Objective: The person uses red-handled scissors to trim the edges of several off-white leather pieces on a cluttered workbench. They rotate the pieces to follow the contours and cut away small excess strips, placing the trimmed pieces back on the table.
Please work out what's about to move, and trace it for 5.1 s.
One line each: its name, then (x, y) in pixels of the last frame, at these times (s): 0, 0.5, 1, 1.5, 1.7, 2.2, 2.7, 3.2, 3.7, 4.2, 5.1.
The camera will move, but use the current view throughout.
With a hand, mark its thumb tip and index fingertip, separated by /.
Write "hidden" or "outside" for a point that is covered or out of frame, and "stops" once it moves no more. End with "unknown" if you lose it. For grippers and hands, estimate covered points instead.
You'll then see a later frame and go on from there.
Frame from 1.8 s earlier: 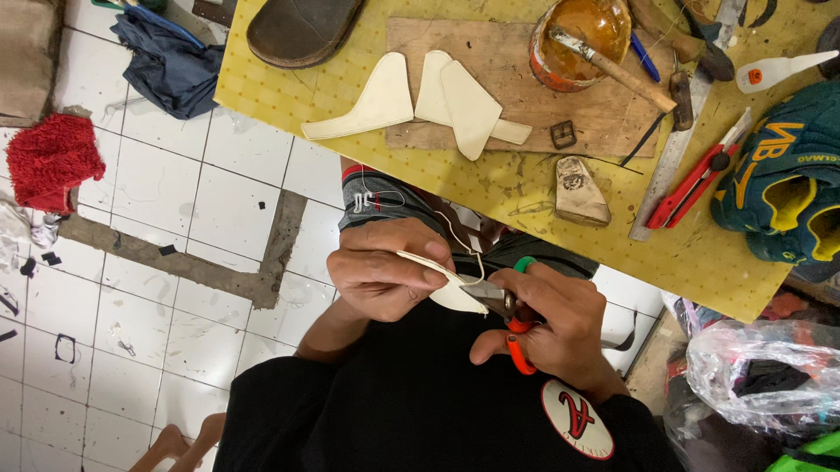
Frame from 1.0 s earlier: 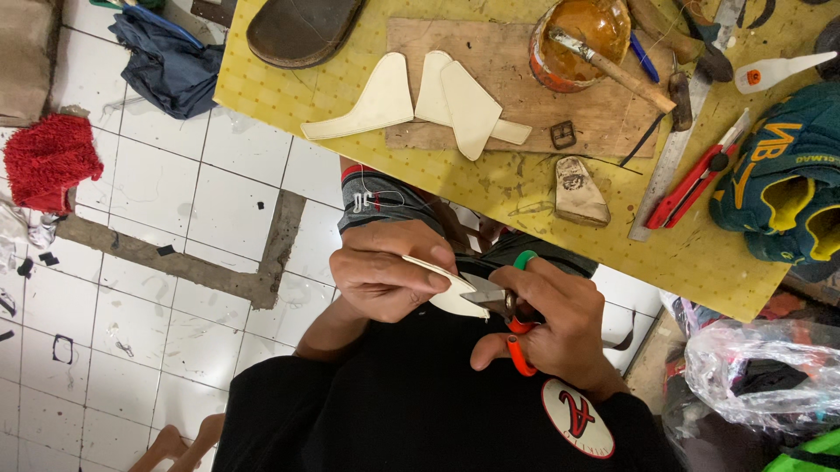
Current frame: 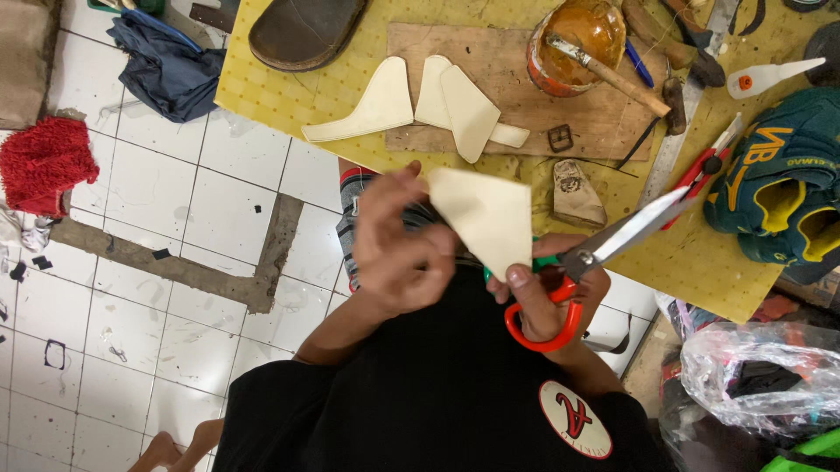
red-handled scissors: (580, 261) (569, 255) (547, 248) (491, 280) (493, 281) (490, 282) stops
triangular off-white leather piece: (488, 216) (503, 203) (477, 202) (423, 181) (417, 185) (416, 193) (407, 197) (406, 198) (405, 197) (404, 196) (412, 210)
left hand: (451, 242)/(445, 254) (488, 244)/(446, 171) (469, 241)/(455, 198) (461, 230)/(434, 182) (459, 231)/(423, 180) (456, 235)/(407, 172) (451, 237)/(400, 176) (449, 240)/(401, 179) (448, 239)/(401, 180) (446, 239)/(401, 182) (444, 242)/(403, 187)
right hand: (516, 268)/(531, 251) (504, 257)/(524, 243) (491, 258)/(505, 241) (486, 329)/(459, 253) (491, 336)/(463, 262) (486, 342)/(462, 269) (489, 346)/(458, 273) (492, 356)/(456, 275) (485, 345)/(461, 274) (475, 340)/(461, 276) (475, 348)/(462, 285)

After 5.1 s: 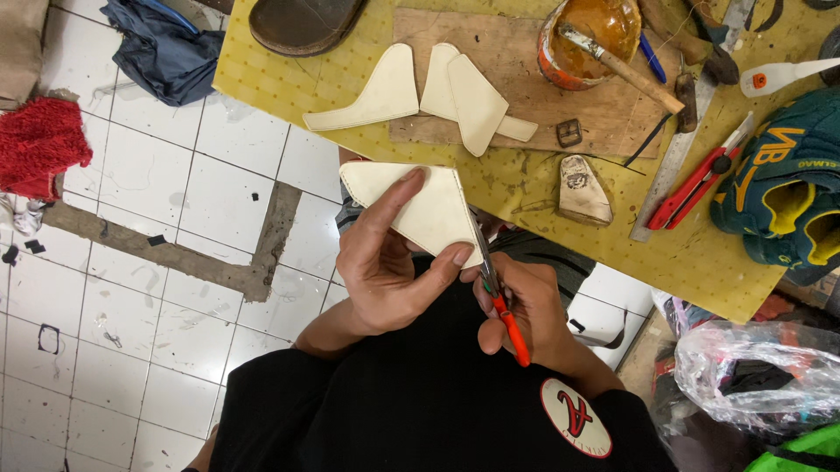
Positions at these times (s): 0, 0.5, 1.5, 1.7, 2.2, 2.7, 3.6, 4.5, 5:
red-handled scissors: (493, 286) (494, 288) (500, 285) (501, 286) (504, 287) (510, 291) (515, 277) (531, 235) (466, 210)
triangular off-white leather piece: (420, 206) (420, 210) (427, 212) (433, 218) (442, 226) (452, 234) (470, 233) (468, 92) (468, 92)
boot-shaped off-white leather piece: (382, 96) (382, 96) (382, 96) (382, 96) (382, 96) (382, 96) (382, 96) (396, 81) (377, 134)
left hand: (452, 239)/(411, 181) (455, 236)/(409, 175) (457, 234)/(418, 177) (464, 231)/(431, 181) (473, 243)/(439, 192) (484, 250)/(455, 200) (496, 245)/(482, 192) (425, 105)/(408, 35) (393, 120)/(362, 49)
right hand: (480, 348)/(467, 282) (493, 358)/(466, 283) (491, 347)/(476, 291) (495, 353)/(479, 295) (479, 338)/(486, 296) (499, 352)/(485, 283) (491, 312)/(495, 280) (503, 247)/(513, 227) (461, 218)/(447, 212)

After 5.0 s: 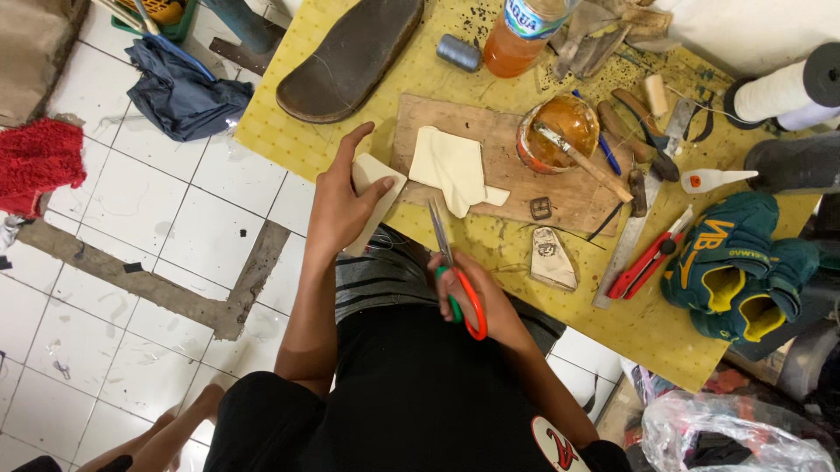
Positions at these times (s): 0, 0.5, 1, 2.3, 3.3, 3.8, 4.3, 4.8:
red-handled scissors: (449, 266) (429, 257) (432, 250) (463, 291) (481, 294) (481, 295) (481, 300) (473, 306)
boot-shaped off-white leather piece: (377, 194) (375, 202) (369, 198) (385, 213) (410, 258) (402, 245) (397, 245) (388, 215)
left hand: (391, 183)/(371, 124) (386, 183)/(381, 137) (381, 185)/(376, 138) (434, 242)/(401, 205) (462, 272)/(424, 249) (449, 265)/(400, 236) (441, 268)/(393, 234) (418, 255)/(371, 225)
right hand: (444, 273)/(432, 266) (416, 251)/(412, 265) (420, 254)/(419, 262) (456, 319)/(438, 260) (473, 336)/(463, 262) (466, 341)/(457, 292) (467, 349)/(458, 293) (461, 349)/(453, 293)

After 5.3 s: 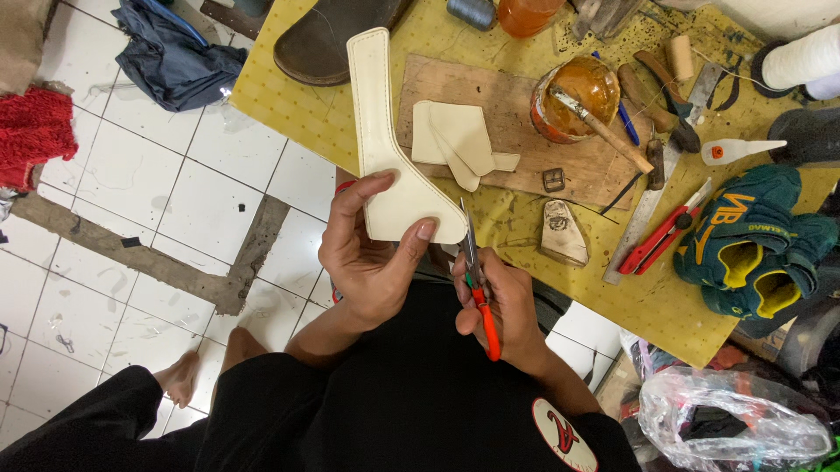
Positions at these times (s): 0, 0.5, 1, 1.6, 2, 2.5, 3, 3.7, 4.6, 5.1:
boot-shaped off-white leather piece: (396, 176) (398, 175) (415, 180) (419, 178) (417, 176) (430, 187) (431, 188) (432, 191) (438, 203) (444, 220)
left hand: (427, 219)/(383, 178) (414, 218)/(373, 179) (431, 225)/(394, 183) (432, 222)/(399, 176) (436, 224)/(399, 171) (448, 240)/(412, 188) (442, 243)/(411, 192) (447, 242)/(420, 190) (423, 232)/(424, 203) (450, 243)/(444, 194)
right hand: (455, 327)/(453, 270) (454, 336)/(452, 274) (468, 333)/(454, 274) (454, 337)/(456, 277) (460, 338)/(449, 277) (474, 342)/(454, 281) (468, 347)/(458, 286) (471, 349)/(457, 282) (460, 341)/(459, 285) (470, 347)/(461, 288)

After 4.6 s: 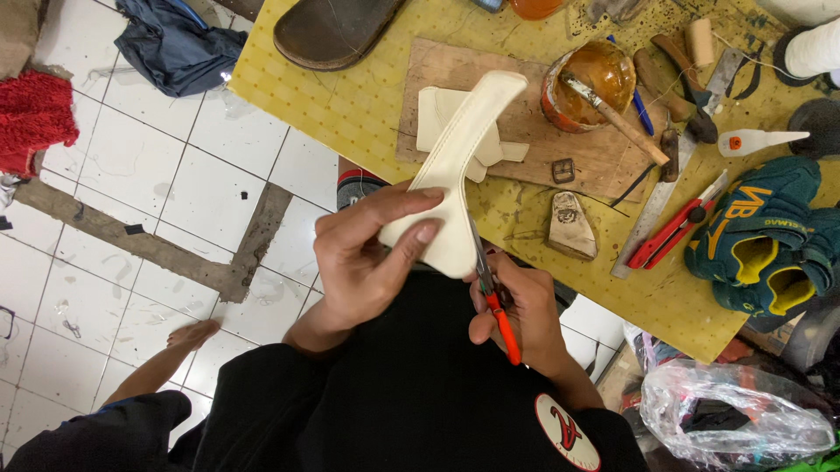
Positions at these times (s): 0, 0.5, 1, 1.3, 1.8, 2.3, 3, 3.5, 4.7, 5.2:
red-handled scissors: (488, 288) (491, 292) (490, 290) (490, 298) (498, 304) (498, 305) (495, 298) (504, 313) stops
boot-shaped off-white leather piece: (445, 197) (451, 214) (451, 215) (441, 231) (459, 251) (459, 255) (449, 256) (456, 263) (462, 263) (465, 260)
left hand: (430, 226)/(431, 196) (458, 238)/(451, 187) (453, 243)/(449, 192) (438, 227)/(436, 186) (461, 244)/(459, 203) (461, 248)/(463, 208) (446, 234)/(447, 189) (456, 246)/(455, 211) (455, 238)/(462, 215) (460, 240)/(462, 208)
right hand: (466, 337)/(465, 280) (477, 344)/(467, 282) (464, 334)/(469, 282) (459, 326)/(469, 286) (467, 307)/(471, 291) (465, 300)/(472, 291) (464, 305)/(460, 290) (469, 313)/(476, 301) (473, 301)/(476, 297) (473, 303)/(485, 303)

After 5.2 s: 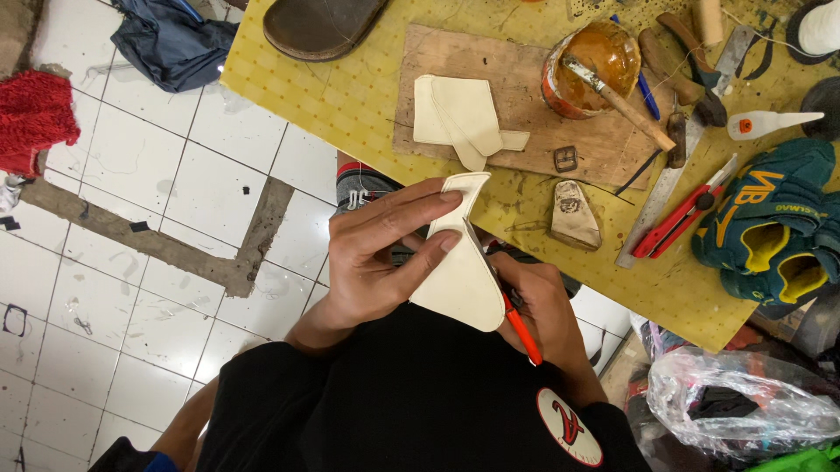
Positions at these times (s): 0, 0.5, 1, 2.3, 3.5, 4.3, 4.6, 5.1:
red-handled scissors: (508, 304) (507, 300) (519, 316) (537, 342) (527, 341) (512, 332) (517, 345) (514, 342)
boot-shaped off-white leather piece: (461, 256) (463, 260) (460, 248) (465, 258) (466, 257) (470, 258) (485, 268) (485, 267)
left hand: (456, 236)/(456, 203) (457, 240)/(461, 209) (442, 221)/(440, 175) (452, 234)/(445, 192) (445, 225)/(437, 187) (446, 232)/(432, 189) (465, 244)/(455, 203) (467, 247)/(458, 208)
right hand: (471, 298)/(484, 297) (471, 294)/(486, 297) (476, 295)/(486, 299) (475, 305)/(479, 300) (481, 308)/(473, 281) (479, 300)/(479, 283) (479, 298)/(482, 287) (479, 293)/(486, 288)

